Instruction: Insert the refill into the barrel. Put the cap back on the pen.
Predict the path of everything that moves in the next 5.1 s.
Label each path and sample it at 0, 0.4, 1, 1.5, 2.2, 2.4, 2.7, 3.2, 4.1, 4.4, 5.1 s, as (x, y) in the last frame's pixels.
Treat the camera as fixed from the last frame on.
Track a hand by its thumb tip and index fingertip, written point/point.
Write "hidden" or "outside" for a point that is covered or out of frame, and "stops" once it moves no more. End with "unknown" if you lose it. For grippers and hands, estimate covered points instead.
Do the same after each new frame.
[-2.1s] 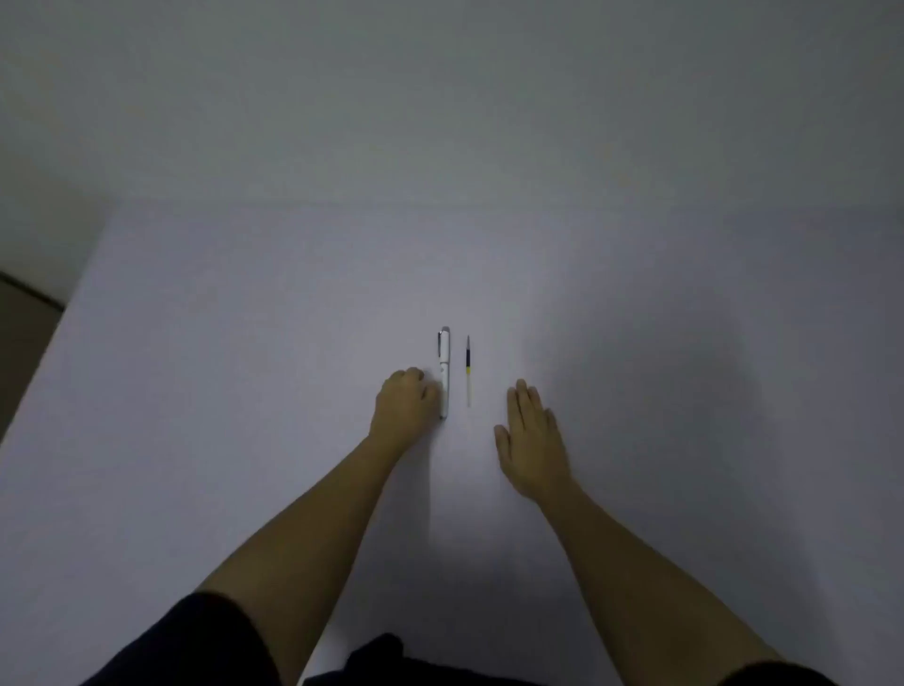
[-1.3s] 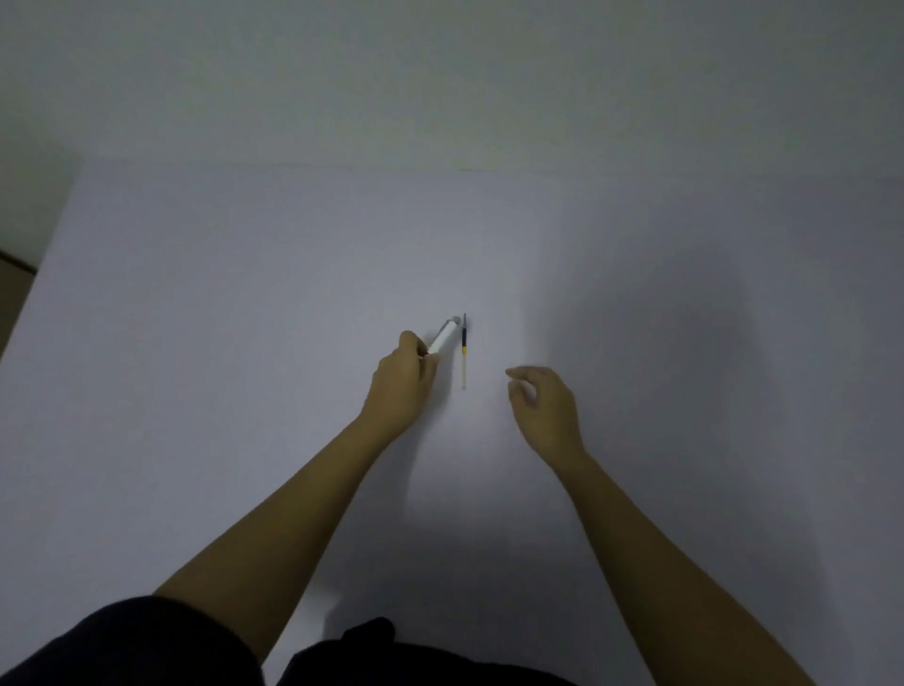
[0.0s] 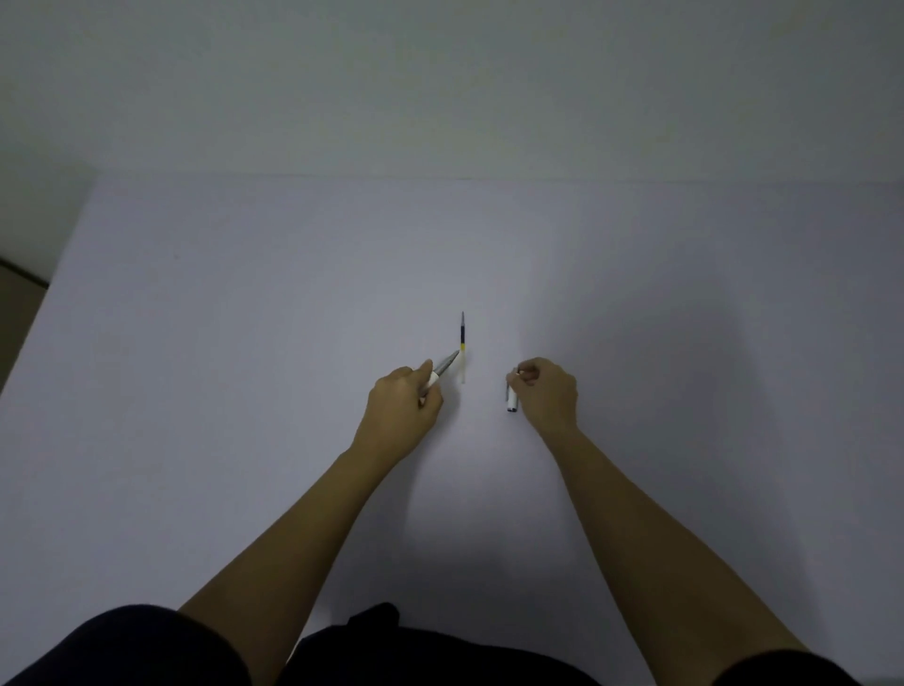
white pen barrel: (428, 385) (432, 385) (443, 382) (444, 384) (447, 380) (447, 379) (446, 377) (445, 370) (446, 376) (455, 374) (444, 361)
silver pen tip section: (446, 362) (464, 376) (487, 373) (482, 379) (480, 372) (481, 371) (483, 371) (492, 359) (500, 325) (516, 291) (527, 387)
white refill with black tip: hidden hidden hidden hidden hidden hidden hidden hidden (475, 350) (471, 342) (455, 328)
left hand: (431, 381)/(431, 387) (438, 383)/(441, 380) (444, 382)/(443, 389) (444, 387)/(448, 385) (447, 383)/(450, 378) (448, 383)/(451, 377) (447, 381)/(450, 375) (447, 374)/(450, 372) (453, 379)/(460, 378) (460, 380)/(462, 378) (448, 364)/(451, 361)
right hand: (512, 374)/(521, 370) (500, 339)/(487, 347) (468, 380)/(469, 375) (473, 371)/(478, 391) (478, 364)/(477, 370) (481, 375)/(481, 376) (481, 364)/(486, 379) (483, 367)/(488, 356) (500, 330)/(510, 320) (523, 288)/(527, 273) (521, 385)/(529, 380)

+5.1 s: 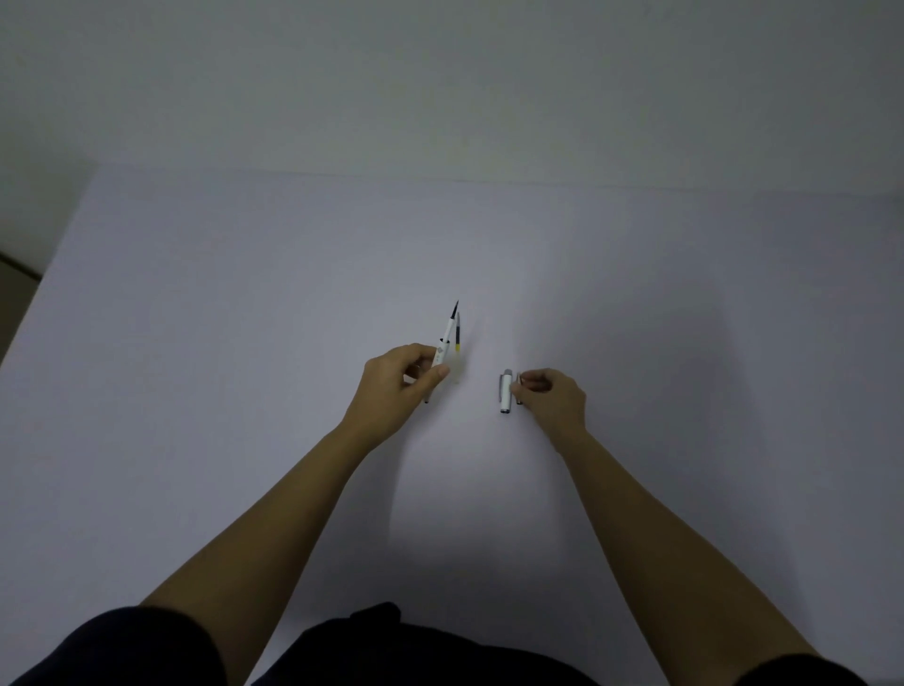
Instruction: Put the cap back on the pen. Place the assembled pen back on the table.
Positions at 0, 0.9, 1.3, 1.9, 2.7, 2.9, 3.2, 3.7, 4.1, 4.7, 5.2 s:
white pen barrel: (438, 361) (443, 370) (410, 351) (412, 344) (394, 341) (405, 347) (433, 355) (437, 359) (441, 346) (429, 327) (430, 335)
silver pen tip section: (520, 389) (521, 386) (521, 386) (521, 386) (521, 386) (521, 386) (521, 386) (521, 386) (521, 386) (521, 386) (524, 325)
white refill with black tip: (449, 328) (463, 317) (469, 333) (476, 348) stops
clear refill with black and yellow ink: (458, 345) (458, 345) (458, 345) (458, 345) (445, 334) (455, 304) (473, 296) (483, 317) (465, 334) (453, 306) (453, 317)
left hand: (442, 364)/(445, 361) (446, 376)/(444, 375) (414, 353)/(414, 353) (416, 348)/(415, 345) (400, 346)/(398, 345) (412, 351)/(411, 347) (438, 362)/(437, 353) (440, 365)/(444, 359) (443, 350)/(448, 344) (431, 330)/(437, 325) (431, 336)/(435, 333)
right hand: (514, 387)/(522, 381) (475, 287)/(474, 279) (470, 308)/(476, 305) (473, 325)/(481, 323) (448, 315)/(454, 304) (460, 286)/(468, 275) (486, 271)/(495, 260) (500, 286)/(505, 276) (486, 300)/(486, 304) (526, 371)/(533, 370) (525, 319)/(526, 318)

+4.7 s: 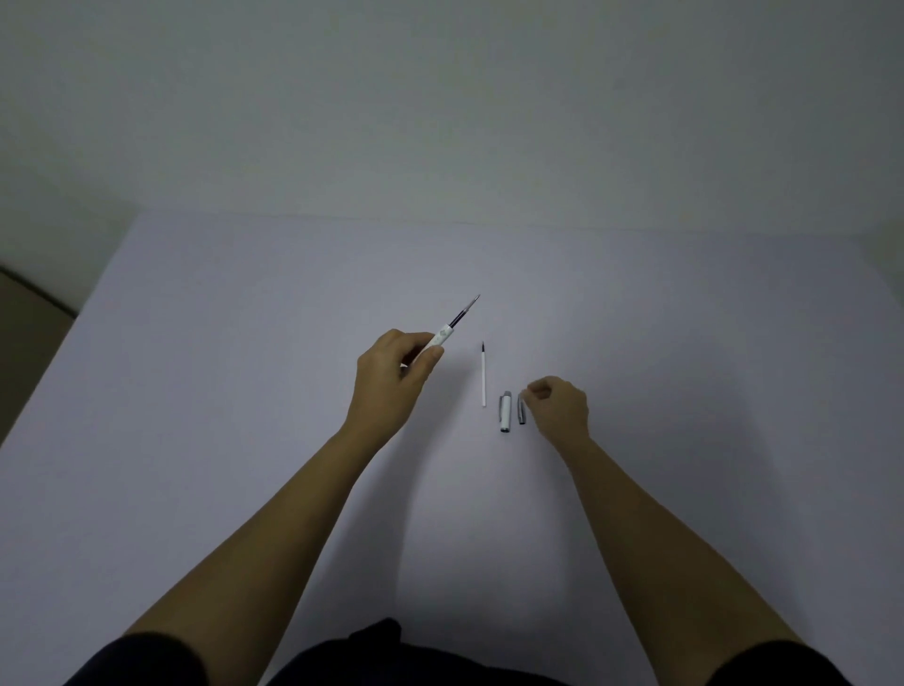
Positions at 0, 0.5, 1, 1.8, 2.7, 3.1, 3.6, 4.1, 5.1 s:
white pen barrel: (434, 342) (434, 351) (439, 367) (441, 363) (431, 354) stops
silver pen tip section: (521, 409) (520, 347) (513, 322) (489, 335) (469, 341) (457, 343) (459, 343) (466, 344) (467, 346)
clear refill with black and yellow ink: (455, 321) (454, 328) (460, 351) (462, 352) hidden hidden hidden hidden hidden
left hand: (435, 344)/(441, 341) (436, 352)/(438, 350) (439, 370)/(444, 365) (440, 365)/(446, 359) (428, 357)/(439, 351) (415, 357)/(430, 349) stops
right hand: (524, 392)/(530, 392) (521, 341)/(522, 340) (517, 314)/(520, 313) (489, 330)/(493, 319) (465, 336)/(470, 337) (460, 332)/(463, 340) (457, 337)/(460, 336) (461, 343)/(461, 341) (457, 357)/(460, 341)

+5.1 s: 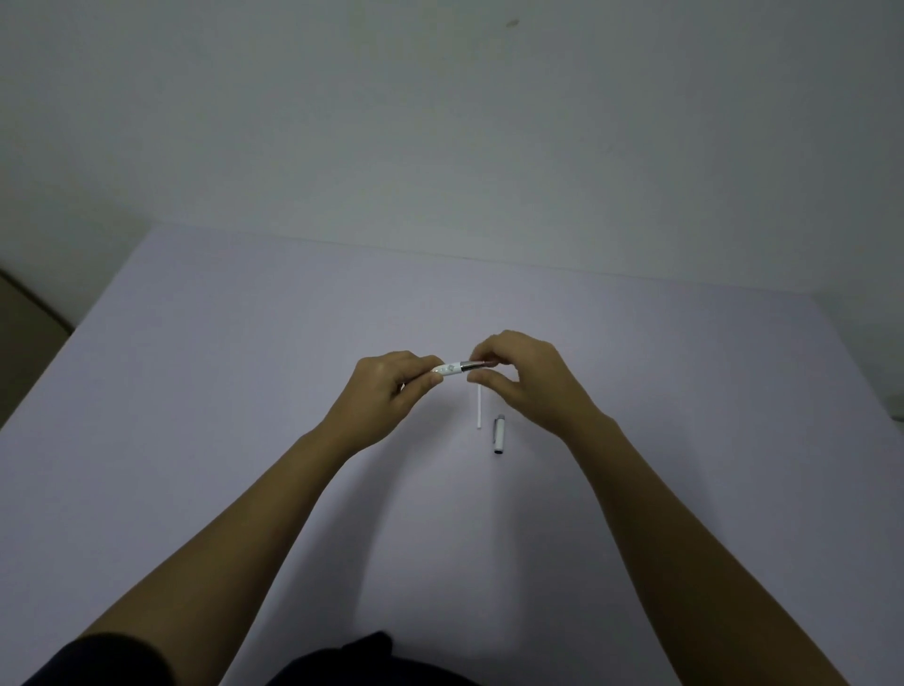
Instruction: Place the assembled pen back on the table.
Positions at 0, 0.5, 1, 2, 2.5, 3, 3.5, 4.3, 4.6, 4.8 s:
white pen barrel: (441, 371) (443, 372) (445, 371) (432, 367) (432, 358) (426, 351) (433, 348) (450, 376) (453, 399) (451, 396)
white pen cap with clip: (499, 434) (499, 434) (499, 434) (496, 430) (505, 326) (503, 321) (481, 327) (467, 341) (455, 370) (456, 368)
silver pen tip section: (476, 365) (480, 367) (482, 366) (468, 359) (465, 347) (460, 338) (459, 338) hidden hidden hidden
left hand: (436, 369)/(448, 365) (439, 371)/(450, 368) (439, 371)/(450, 364) (433, 368)/(438, 368) (428, 359)/(430, 363) (422, 351)/(425, 360) (429, 347)/(434, 352) (447, 380)/(441, 395) (451, 400)/(449, 417) (448, 401)/(442, 410)
right hand: (468, 374)/(471, 360) (471, 372)/(471, 366) (475, 370)/(475, 366) (495, 419)/(501, 416) (515, 313)/(525, 319) (519, 305)/(527, 315) (495, 310)/(503, 319) (487, 330)/(482, 329) (505, 394)/(505, 376) (497, 412)/(504, 388)

